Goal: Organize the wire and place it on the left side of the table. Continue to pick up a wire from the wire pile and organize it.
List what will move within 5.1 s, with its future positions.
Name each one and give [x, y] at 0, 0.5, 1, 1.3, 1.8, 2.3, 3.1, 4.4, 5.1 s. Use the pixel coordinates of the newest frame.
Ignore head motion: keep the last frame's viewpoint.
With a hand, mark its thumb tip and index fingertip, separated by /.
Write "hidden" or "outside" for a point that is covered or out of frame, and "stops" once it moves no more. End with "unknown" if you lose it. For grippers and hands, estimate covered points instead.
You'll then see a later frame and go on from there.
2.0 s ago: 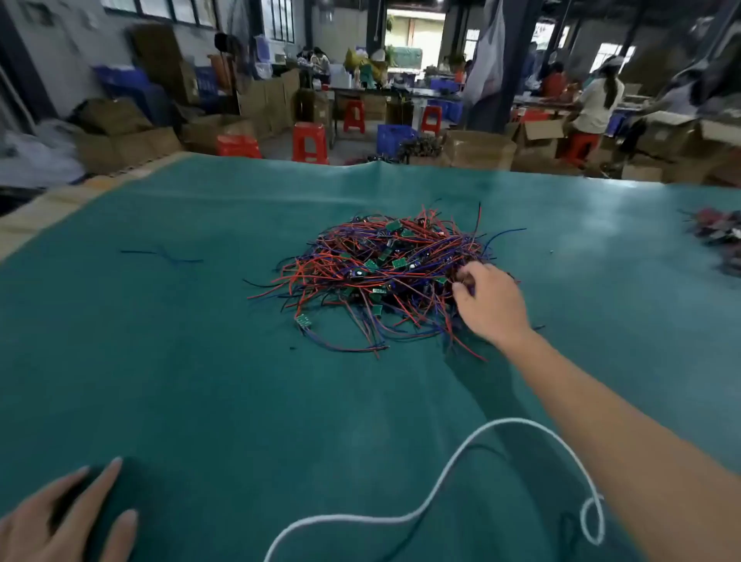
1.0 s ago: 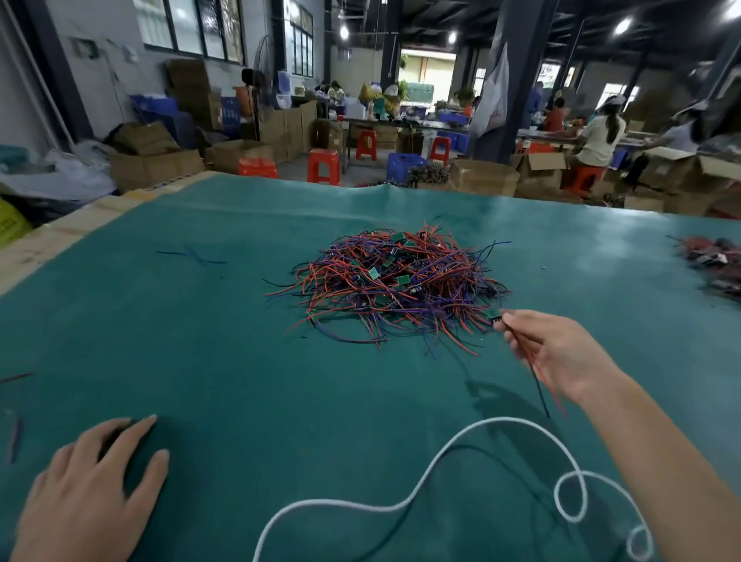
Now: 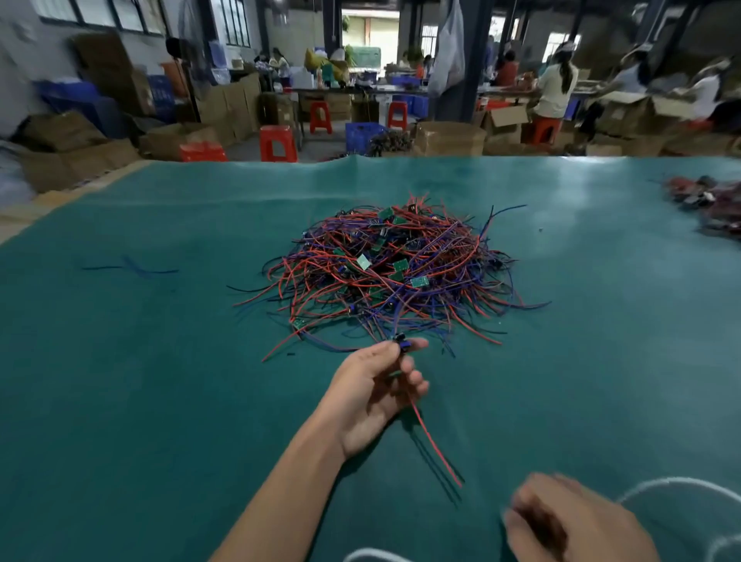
circuit board with colored wires: [402, 344] [408, 353] [424, 368] [424, 361] [433, 346] [423, 351] [204, 380] stops
circuit board with colored wires: hidden hidden hidden hidden hidden hidden hidden [468, 399] [459, 332]
left hand: [400, 348]/[427, 351] [412, 355]/[428, 374] [414, 369]/[433, 393] [418, 376]/[440, 377] [411, 378]/[421, 394] [423, 364]/[414, 341] [317, 362]/[316, 339] [468, 406]/[458, 388] [412, 308]/[431, 347]
right hand: [496, 490]/[520, 516] [403, 336]/[396, 356] [442, 319]/[447, 331] [543, 316]/[530, 326] [422, 331]/[426, 349] [416, 333]/[418, 343] [403, 369]/[399, 371] [503, 303]/[485, 299] [463, 308]/[450, 322]

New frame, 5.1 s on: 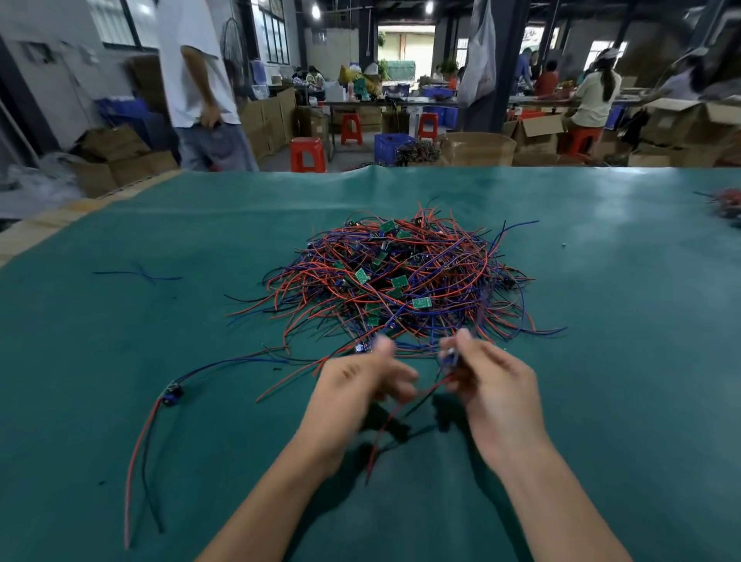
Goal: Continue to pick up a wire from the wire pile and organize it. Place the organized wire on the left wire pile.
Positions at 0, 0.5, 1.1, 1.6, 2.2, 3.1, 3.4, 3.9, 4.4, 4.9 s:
circuit board with colored wires: [449, 359] [431, 375] [422, 382] [440, 396] [436, 358] [328, 341] [184, 357] [191, 387] stops
circuit board with colored wires: [362, 346] [362, 346] [362, 346] [362, 346] [362, 346] [362, 346] [362, 346] [375, 361] [389, 356] [414, 361]
left hand: [391, 331]/[416, 375] [426, 395]/[432, 396] [419, 391]/[416, 404] [428, 412]/[431, 418] [412, 386]/[419, 398] [327, 356]/[337, 358] [173, 357]/[174, 352] [385, 362]/[383, 335] [398, 357]/[392, 350] [417, 372]/[409, 361]
right hand: [455, 332]/[441, 347] [433, 349]/[406, 353] [416, 362]/[421, 375] [494, 333]/[495, 342] [436, 348]/[437, 352] [419, 373]/[418, 352] [416, 373]/[413, 342] [437, 362]/[437, 360] [463, 334]/[481, 321] [423, 357]/[410, 346]

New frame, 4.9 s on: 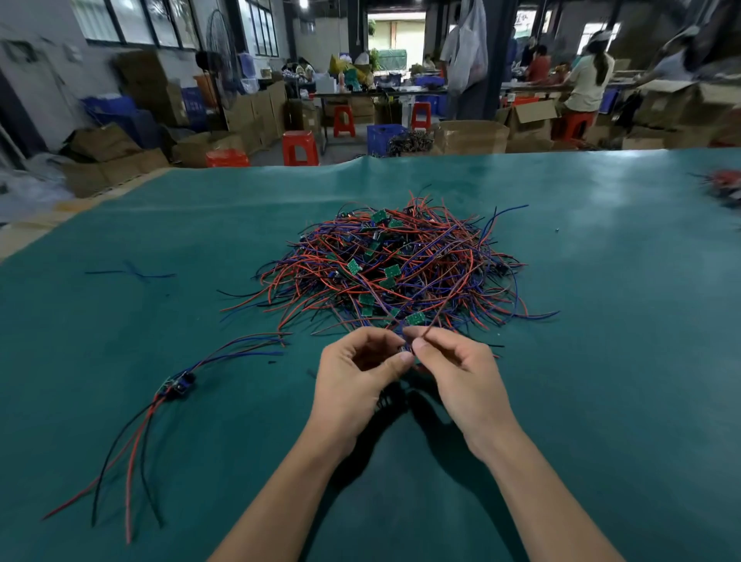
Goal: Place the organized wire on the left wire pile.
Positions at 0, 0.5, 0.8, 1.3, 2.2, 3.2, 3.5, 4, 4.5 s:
circuit board with colored wires: [406, 348] [408, 357] [425, 366] [411, 345] [452, 365] [507, 313] [553, 310] [402, 355] [197, 321]
left hand: [410, 359]/[402, 348] [424, 372]/[402, 345] [426, 368]/[425, 365] [427, 357]/[416, 348] [424, 372]/[436, 379] [420, 369]/[433, 379] [375, 366]/[397, 334] [410, 346]/[419, 351] [201, 302]/[212, 317]
right hand: [416, 344]/[402, 333] [416, 350]/[415, 347] [474, 324]/[479, 318] [418, 339]/[413, 338] [535, 313]/[543, 324] [496, 314]/[502, 311] [552, 301]/[545, 307] [397, 362]/[395, 329] [415, 356]/[412, 310]

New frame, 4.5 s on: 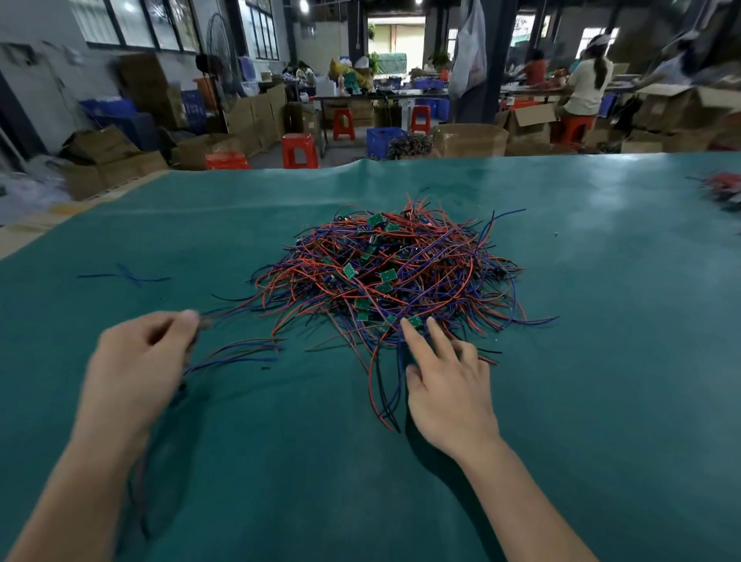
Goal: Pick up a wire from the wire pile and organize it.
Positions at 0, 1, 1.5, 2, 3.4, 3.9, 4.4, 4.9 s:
circuit board with colored wires: [185, 328] [158, 391] [158, 391] [158, 391] hidden hidden hidden hidden
circuit board with colored wires: hidden [376, 307] [420, 349] [463, 345] [414, 342] [537, 334] [397, 351] [193, 371]
left hand: [190, 309]/[202, 323] [405, 325]/[392, 323] [422, 358]/[415, 346] [410, 333]/[421, 352] [422, 364]/[415, 351] [425, 383]/[432, 373] [396, 344]/[407, 351] [200, 358]/[189, 343]
right hand: [411, 363]/[408, 316] [434, 357]/[415, 345] [422, 333]/[421, 337] [466, 324]/[456, 322] [404, 353]/[410, 368] [534, 314]/[529, 325] [406, 350]/[415, 388] [366, 391]/[375, 364]

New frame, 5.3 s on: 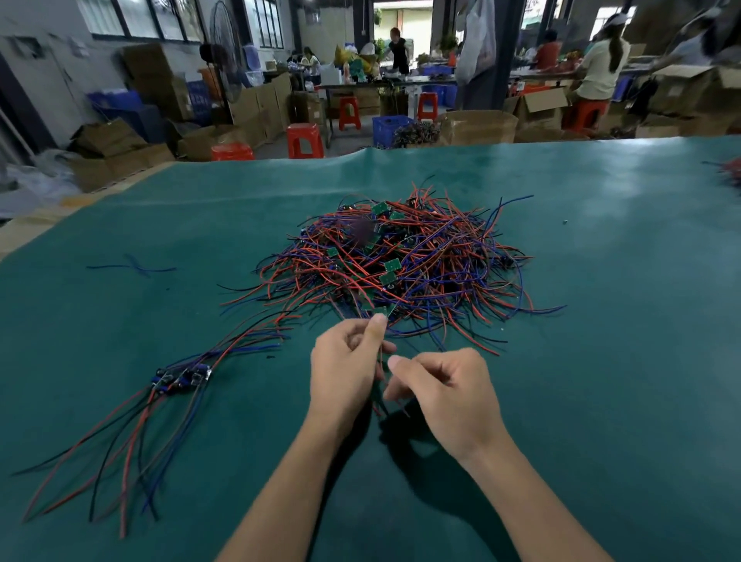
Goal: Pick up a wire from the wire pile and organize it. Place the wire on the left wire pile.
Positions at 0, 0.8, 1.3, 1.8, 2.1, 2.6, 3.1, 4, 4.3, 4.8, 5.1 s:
circuit board with colored wires: [380, 336] [413, 333] [422, 342] [445, 349] [392, 331] [523, 317] [419, 341] [199, 355] stops
circuit board with colored wires: hidden hidden hidden hidden hidden hidden hidden [375, 311] [382, 325] [451, 366] [465, 378]
left hand: [377, 319]/[383, 337] [403, 346]/[419, 332] [422, 357]/[432, 365] [433, 364]/[442, 378] [396, 335]/[409, 341] [426, 370]/[432, 389] [420, 362]/[424, 339] [389, 316]/[377, 311] [384, 320]/[385, 323] [437, 368]/[448, 382] [447, 378]/[457, 397]
right hand: [396, 357]/[385, 389] [415, 340]/[409, 329] [438, 328]/[431, 325] [545, 309]/[550, 317] [503, 313]/[492, 329] [534, 303]/[526, 312] [432, 327]/[428, 357] [420, 361]/[414, 367] [422, 352]/[421, 363] [434, 328]/[432, 342] [485, 313]/[490, 331]

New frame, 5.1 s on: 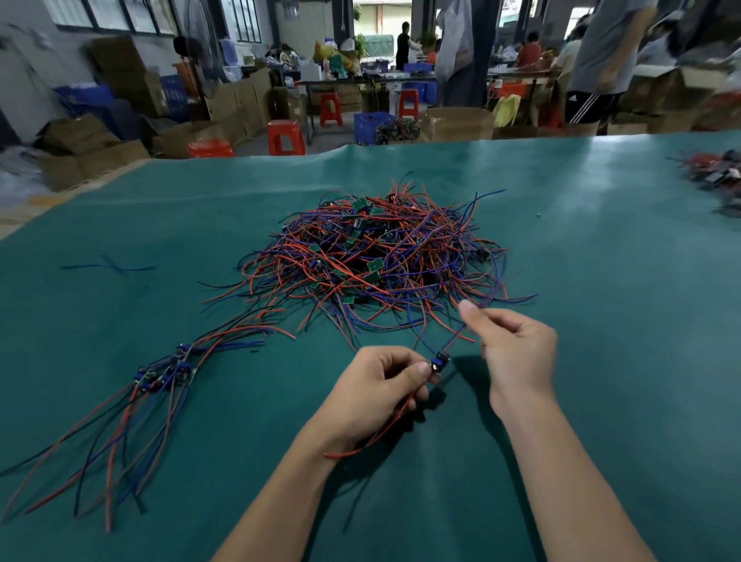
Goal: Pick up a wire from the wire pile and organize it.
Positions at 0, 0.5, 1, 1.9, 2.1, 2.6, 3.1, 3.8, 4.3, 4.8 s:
circuit board with colored wires: [440, 362] [408, 343] [524, 304] [156, 328] [149, 339] [129, 370] stops
circuit board with colored wires: hidden hidden hidden hidden [425, 321] [398, 338] [416, 345] [413, 333] [414, 327] [422, 334]
left hand: [425, 364]/[434, 381] [400, 355]/[419, 349] [425, 384]/[426, 403] [174, 326]/[161, 323] [156, 342]/[147, 336] [394, 338]/[397, 333] [420, 354]/[420, 335] [418, 351]/[415, 356] [417, 342]/[412, 359] [418, 344]/[421, 361]
right hand: [460, 302]/[465, 318] [399, 327]/[401, 340] [533, 289]/[525, 299] [407, 341]/[417, 332] [430, 328]/[422, 323] [399, 372]/[389, 404] [409, 320]/[405, 332] [416, 324]/[406, 318] [421, 315]/[420, 314] [434, 309]/[435, 323]

